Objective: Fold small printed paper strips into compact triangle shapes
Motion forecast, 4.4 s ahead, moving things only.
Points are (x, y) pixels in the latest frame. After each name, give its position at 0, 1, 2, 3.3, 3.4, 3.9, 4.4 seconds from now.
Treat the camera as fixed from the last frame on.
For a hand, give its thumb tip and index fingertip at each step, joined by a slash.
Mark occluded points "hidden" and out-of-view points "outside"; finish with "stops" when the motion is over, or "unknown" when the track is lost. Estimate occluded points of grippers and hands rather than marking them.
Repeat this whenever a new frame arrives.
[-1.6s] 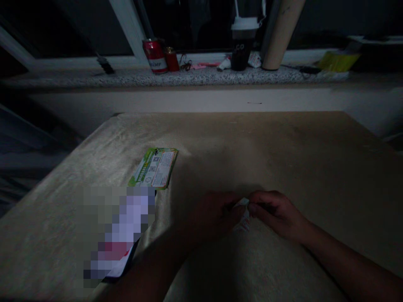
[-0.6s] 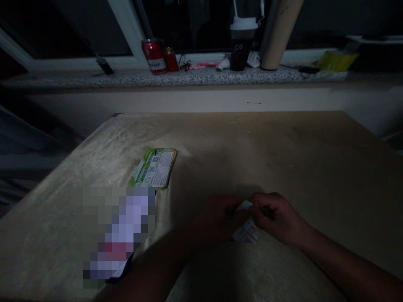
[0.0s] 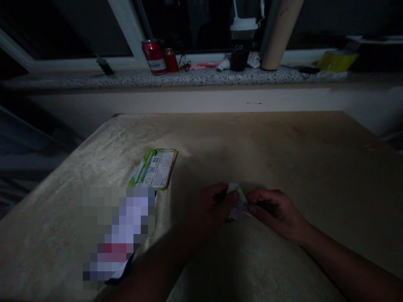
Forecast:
small folded printed paper strip: (238, 203) (247, 205) (249, 202) (247, 197) (247, 196) (248, 204) (243, 205)
left hand: (240, 194)/(236, 201) (242, 197)/(244, 196) (248, 205)/(247, 197) (227, 202)/(237, 200) (226, 203)/(235, 202) (231, 211)/(239, 213) (234, 210)/(240, 212)
right hand: (248, 207)/(249, 210) (247, 213)/(241, 190) (244, 218)/(242, 188) (257, 198)/(257, 200) (259, 198)/(258, 201) (266, 206)/(250, 205) (251, 209)/(247, 210)

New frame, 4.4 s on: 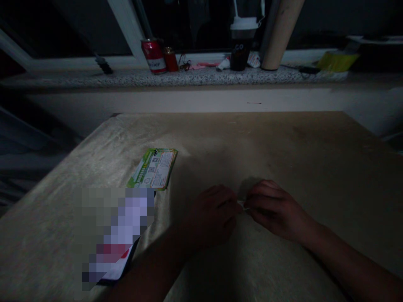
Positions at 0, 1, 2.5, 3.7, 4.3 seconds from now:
small folded printed paper strip: (243, 206) (251, 212) (241, 212) (239, 207) (238, 207)
left hand: (233, 211)/(240, 213) (236, 212)/(241, 213) (228, 219)/(235, 208) (231, 213)/(231, 213) (232, 212)/(231, 213)
right hand: (251, 209)/(247, 211) (252, 210)/(249, 215) (247, 218)/(241, 212) (249, 207)/(245, 210) (249, 217)/(239, 217)

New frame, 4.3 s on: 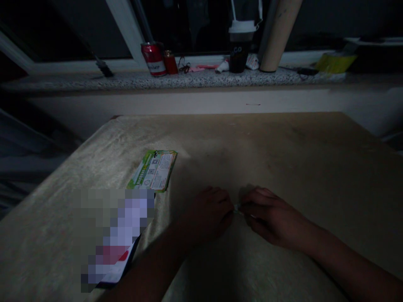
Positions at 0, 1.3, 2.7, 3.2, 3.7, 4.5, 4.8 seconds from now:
small folded printed paper strip: (238, 209) (238, 209) (249, 208) (245, 209) (243, 227) (246, 227) (246, 227)
left hand: (231, 214)/(231, 214) (230, 203)/(230, 202) (234, 211)/(233, 209) (243, 209)/(242, 214) (250, 215)/(248, 224) (251, 218)/(245, 229) (252, 216)/(242, 228)
right hand: (249, 219)/(239, 218) (249, 221)/(231, 216) (251, 214)/(250, 207) (249, 209)/(250, 210) (257, 214)/(249, 210) (251, 213)/(256, 225) (250, 208)/(259, 223)

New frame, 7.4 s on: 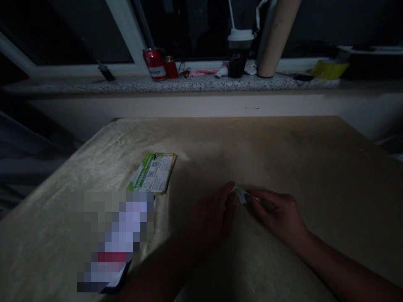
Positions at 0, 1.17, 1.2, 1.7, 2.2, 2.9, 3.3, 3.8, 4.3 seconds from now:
small folded printed paper strip: (241, 195) (247, 211) (246, 210) (238, 205) (237, 205) (238, 207) (239, 208) (239, 202) (240, 200)
left hand: (235, 198)/(235, 186) (256, 222)/(245, 215) (254, 219)/(244, 214) (243, 208)/(236, 209) (243, 207)/(241, 208) (243, 207)/(240, 209) (240, 208)/(237, 200) (238, 205)/(231, 194) (237, 199)/(237, 206)
right hand: (249, 199)/(243, 197) (243, 216)/(251, 220) (246, 213)/(250, 220) (248, 211)/(244, 210) (247, 206)/(243, 207) (247, 206)/(244, 208) (247, 203)/(247, 210) (249, 198)/(249, 205) (250, 199)/(249, 202)

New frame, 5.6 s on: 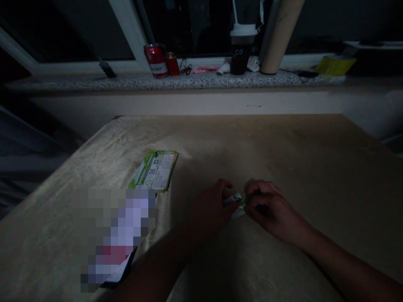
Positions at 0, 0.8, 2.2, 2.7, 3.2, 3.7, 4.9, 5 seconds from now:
left hand: (238, 205)/(233, 190) (238, 219)/(241, 212) (235, 216)/(240, 209) (236, 217)/(238, 211) (236, 217)/(237, 216) (232, 215)/(236, 214) (226, 212)/(236, 208) (226, 213)/(236, 208)
right hand: (247, 209)/(248, 216) (249, 212)/(254, 217) (246, 204)/(246, 206) (241, 198)/(243, 199) (233, 186)/(235, 187) (242, 203)/(237, 197) (233, 211)/(237, 199) (233, 211)/(237, 199)

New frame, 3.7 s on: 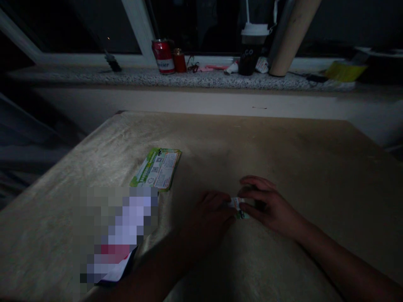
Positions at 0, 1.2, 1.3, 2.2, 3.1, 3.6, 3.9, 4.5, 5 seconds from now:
left hand: (234, 218)/(238, 216) (228, 214)/(238, 210) (228, 215)/(238, 211) (231, 215)/(231, 200) (226, 202)/(229, 203) (225, 197)/(227, 197) (223, 197)/(227, 197) (223, 197)/(226, 198) (229, 211)/(238, 204)
right hand: (244, 205)/(239, 199) (235, 214)/(239, 201) (235, 213)/(240, 202) (251, 210)/(240, 196) (242, 216)/(238, 200) (242, 215)/(235, 199) (241, 216)/(231, 202) (242, 215)/(239, 199) (244, 215)/(241, 197)

